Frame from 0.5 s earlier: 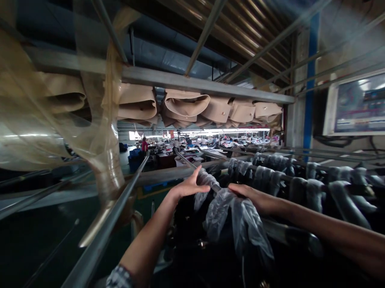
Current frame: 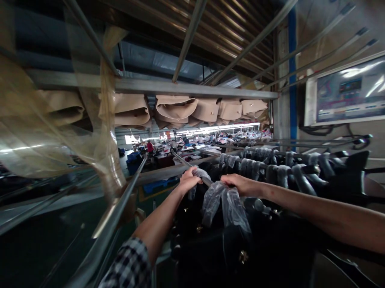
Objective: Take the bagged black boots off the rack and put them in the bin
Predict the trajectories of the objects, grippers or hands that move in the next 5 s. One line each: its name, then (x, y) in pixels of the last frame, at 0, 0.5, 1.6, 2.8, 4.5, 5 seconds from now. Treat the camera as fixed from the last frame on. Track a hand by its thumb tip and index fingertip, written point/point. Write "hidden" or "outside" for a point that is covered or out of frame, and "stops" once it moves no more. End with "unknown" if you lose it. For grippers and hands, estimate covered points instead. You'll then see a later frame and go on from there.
bunch of black bags with plastic-wrapped handles: (218, 228) (245, 233) (212, 223) (201, 212) (259, 212) (243, 213)
left hand: (201, 182)/(197, 169) (219, 190)/(220, 172) (193, 182)/(200, 166) (193, 179)/(197, 161) (260, 188)/(260, 177) unknown
right hand: (224, 193)/(228, 190) (263, 193)/(259, 190) (220, 206)/(206, 188) (209, 204)/(200, 196) unknown

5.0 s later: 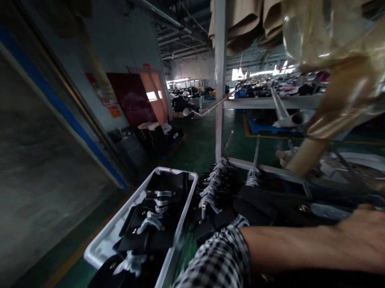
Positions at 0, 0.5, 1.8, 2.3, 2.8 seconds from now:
bunch of black bags with plastic-wrapped handles: (304, 232) (271, 208) hidden hidden (178, 250)

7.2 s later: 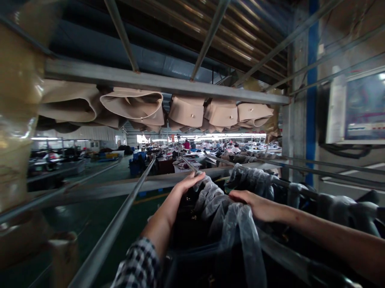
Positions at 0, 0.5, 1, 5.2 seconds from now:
bunch of black bags with plastic-wrapped handles: (220, 232) (222, 228) (227, 229) outside
left hand: (204, 173)/(200, 173) (211, 196)/(211, 180) unknown
right hand: (234, 212)/(234, 209) (232, 207)/(218, 188) (235, 202)/(234, 199) outside

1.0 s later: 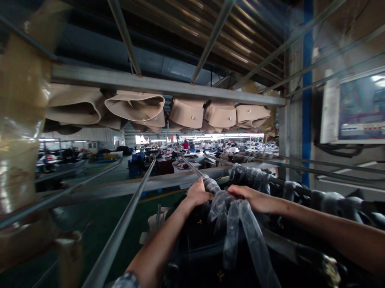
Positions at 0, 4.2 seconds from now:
bunch of black bags with plastic-wrapped handles: (223, 236) outside
right hand: (232, 205)/(231, 202) outside

